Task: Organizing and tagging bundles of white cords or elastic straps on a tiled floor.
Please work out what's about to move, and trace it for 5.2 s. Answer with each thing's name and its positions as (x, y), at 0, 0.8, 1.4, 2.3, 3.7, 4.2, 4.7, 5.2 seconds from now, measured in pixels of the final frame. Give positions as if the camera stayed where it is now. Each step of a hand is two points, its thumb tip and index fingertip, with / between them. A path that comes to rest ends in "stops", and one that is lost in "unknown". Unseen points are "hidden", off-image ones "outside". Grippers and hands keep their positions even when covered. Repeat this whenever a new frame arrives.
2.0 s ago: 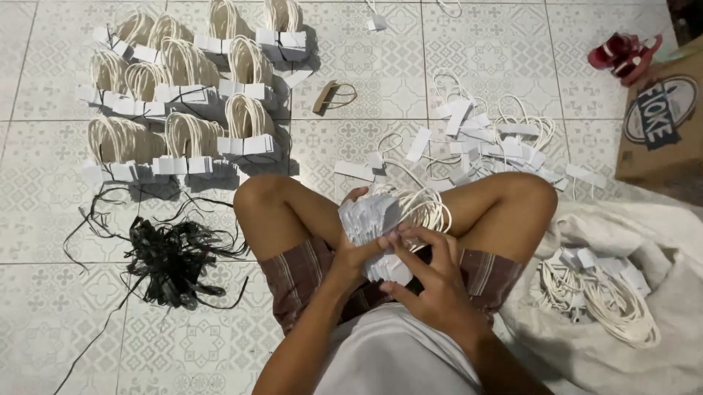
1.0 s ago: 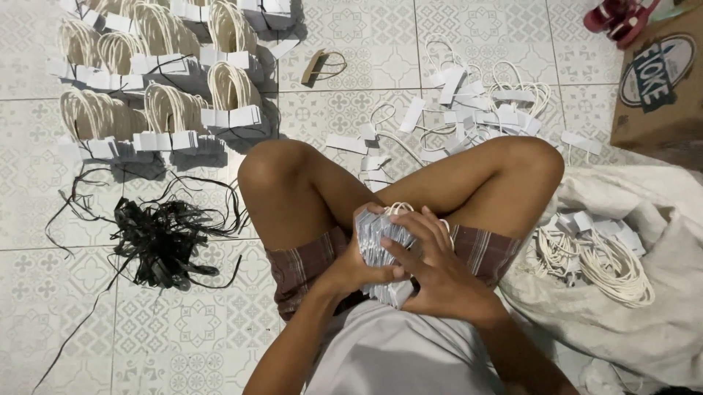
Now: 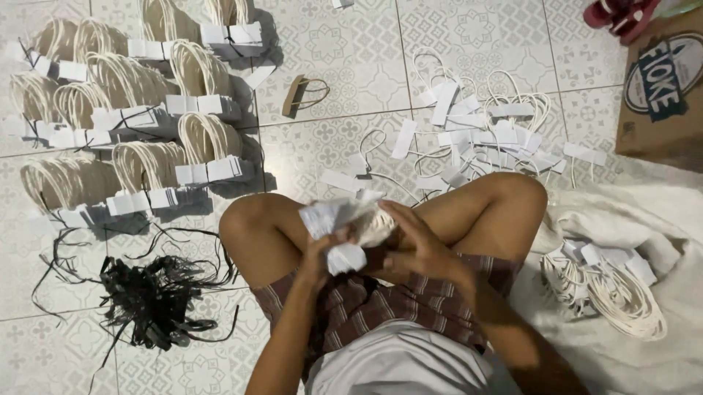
stack of white cord handles with paper tabs: (345, 230) (310, 155) (348, 164) (361, 176) (360, 172) (360, 167) (366, 175) (360, 168)
white cord handle with paper tab: (367, 157) (366, 164) (405, 170) (387, 164) (382, 165) (384, 164) (389, 173) (398, 172)
left hand: (337, 241)/(333, 219) (304, 153)/(302, 148) (355, 155)/(326, 139) (386, 171)/(354, 142) (373, 164)/(350, 145) (376, 163)/(350, 143) (382, 170)/(356, 148) (373, 164)/(348, 146)
right hand: (379, 266)/(381, 205) (370, 171)/(372, 166) (406, 165)/(406, 163) (386, 171)/(393, 166) (397, 163)/(392, 168) (400, 166)/(431, 152) (391, 157)/(397, 166) (397, 164)/(400, 167)

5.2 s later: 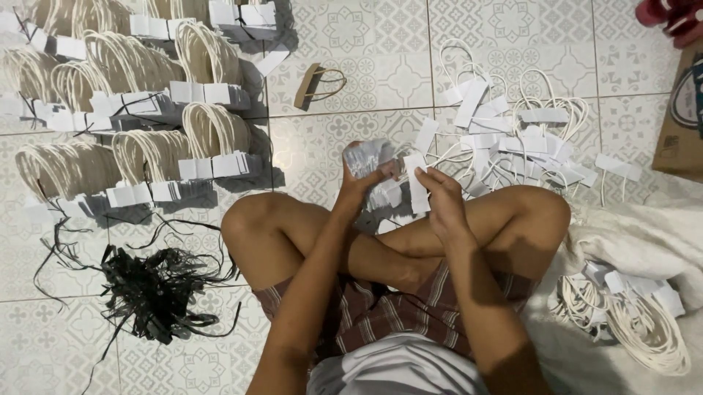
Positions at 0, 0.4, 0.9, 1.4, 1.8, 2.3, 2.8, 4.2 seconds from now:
stack of white cord handles with paper tabs: (376, 172) (371, 170) (376, 177) (371, 167) (383, 185) (389, 188) (384, 170) (391, 190)
left hand: (391, 169)/(363, 146) (384, 168)/(359, 142) (384, 166)/(363, 141) (382, 158)/(355, 138) (399, 182)/(382, 147) (408, 194)/(395, 153) (397, 168)/(373, 138) (372, 155)/(382, 157)
right hand: (416, 169)/(419, 170) (416, 175)/(421, 178) (386, 168)/(391, 163) (404, 192)/(412, 164) (381, 233)/(399, 155) (382, 241)/(396, 151) (390, 214)/(396, 173) (384, 225)/(377, 160)

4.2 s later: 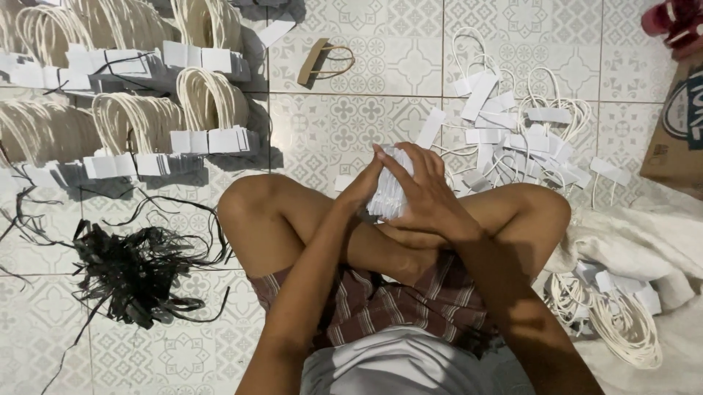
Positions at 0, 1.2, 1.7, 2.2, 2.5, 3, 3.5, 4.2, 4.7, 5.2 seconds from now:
stack of white cord handles with paper tabs: (390, 183) (383, 186) (360, 154) (358, 144) (356, 147) (353, 164) (359, 160) (370, 180) (372, 181) (374, 173)
white cord handle with paper tab: (432, 128) (432, 128) (432, 128) (432, 128) (427, 131) (418, 174) (441, 180) (395, 198) hidden hidden
left hand: (374, 146)/(379, 149) (377, 188)/(386, 157) (351, 154)/(360, 148) (351, 143)/(355, 139) (349, 140)/(359, 140) (364, 164)/(350, 141) (360, 157)/(343, 133) (389, 179)/(367, 133) (395, 183)/(382, 139) (392, 174)/(375, 140)
right hand: (380, 218)/(381, 152) (400, 194)/(393, 168) (418, 151)/(416, 139) (419, 150)/(422, 141) (418, 151)/(422, 155) (428, 169)/(425, 168) (454, 177)/(451, 180) (396, 194)/(390, 196) (365, 227)/(385, 149) (364, 216)/(386, 136)

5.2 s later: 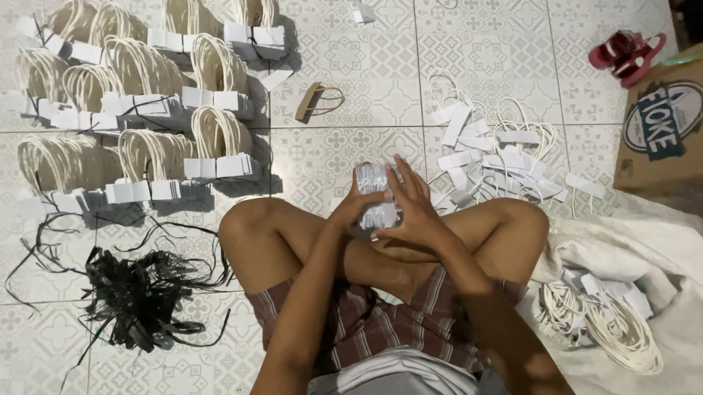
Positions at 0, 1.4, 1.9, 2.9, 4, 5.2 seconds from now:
stack of white cord handles with paper tabs: (377, 196) (350, 180) (354, 173) (355, 178) (353, 198) (374, 215)
white cord handle with paper tab: (517, 136) (517, 136) (461, 121) (409, 153) (439, 183) (396, 201)
loose pile of white cord handles: (489, 156) (465, 156) (435, 151) (419, 183) stops
left hand: (393, 196)/(376, 169) (347, 181)/(346, 175) (347, 173)/(352, 174) (351, 176)/(359, 174) (353, 201)/(344, 181) (403, 214)/(372, 174)
right hand: (369, 236)/(385, 163) (464, 192)/(482, 153) (438, 184)/(446, 145) (423, 171)/(433, 160) (452, 180)/(452, 179) (399, 210)/(391, 190)

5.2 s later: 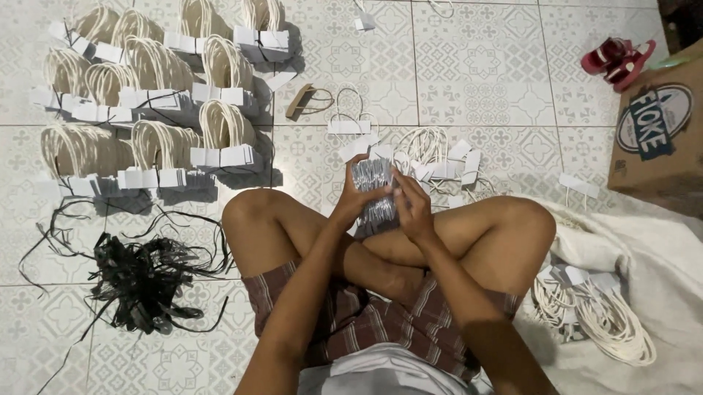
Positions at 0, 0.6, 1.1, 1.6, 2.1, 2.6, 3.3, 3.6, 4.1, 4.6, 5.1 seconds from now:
stack of white cord handles with paper tabs: (373, 192) (370, 176) (373, 174) (380, 176) (380, 178) (378, 176) (374, 172) (371, 169) (368, 165) (352, 155) (355, 158)
white cord handle with paper tab: (395, 181) (421, 164) (391, 176) hidden hidden hidden hidden hidden hidden hidden hidden
left hand: (400, 189)/(372, 155) (382, 171)/(360, 144) (392, 169)/(366, 139) (396, 179)/(380, 146) (397, 190)/(382, 145) (397, 186)/(381, 144) (390, 175)/(374, 142) (385, 169)/(363, 140) (383, 164)/(362, 136) (358, 144)/(328, 140) (356, 147)/(332, 143)
right hand: (398, 189)/(391, 171) (412, 173)/(430, 160) (378, 189)/(386, 168) (380, 216)/(386, 155) (377, 217)/(388, 153) (381, 217)/(390, 151) (382, 217)/(388, 149) (378, 204)/(386, 160) (373, 199)/(375, 171) (419, 168)/(425, 155) (416, 169)/(422, 170)

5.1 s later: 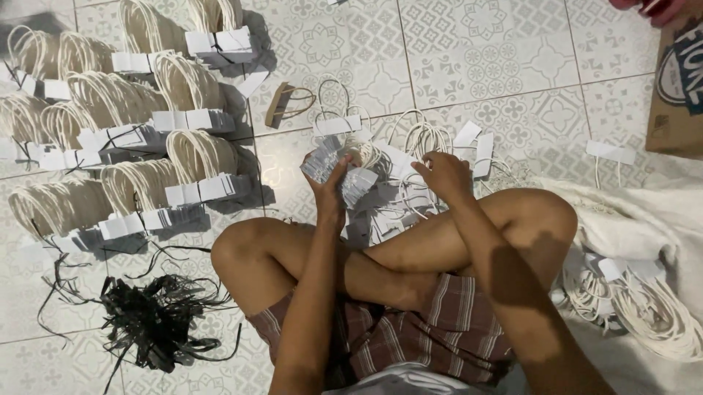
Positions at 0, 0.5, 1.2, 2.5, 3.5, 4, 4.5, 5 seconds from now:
stack of white cord handles with paper tabs: (345, 170) (351, 172) (346, 175) (356, 171) (375, 187) (367, 186) (354, 178) (357, 175)
white cord handle with paper tab: (417, 151) (417, 156) (421, 162) (421, 154) (395, 169) (387, 175) (375, 171) (381, 164)
left hand: (344, 160)/(317, 156) (351, 162)/(323, 154) (354, 165)/(321, 154) (366, 164)/(336, 147) (396, 185)/(368, 152) (383, 182)/(357, 152) (370, 169)/(339, 148) (377, 172)/(342, 148)
right hand: (417, 165)/(425, 162) (422, 162)/(435, 141) (436, 148)/(440, 144) (427, 152)/(438, 135) (403, 172)/(398, 158) (398, 175)/(391, 172) (373, 187)/(378, 175) (380, 179)/(387, 156)

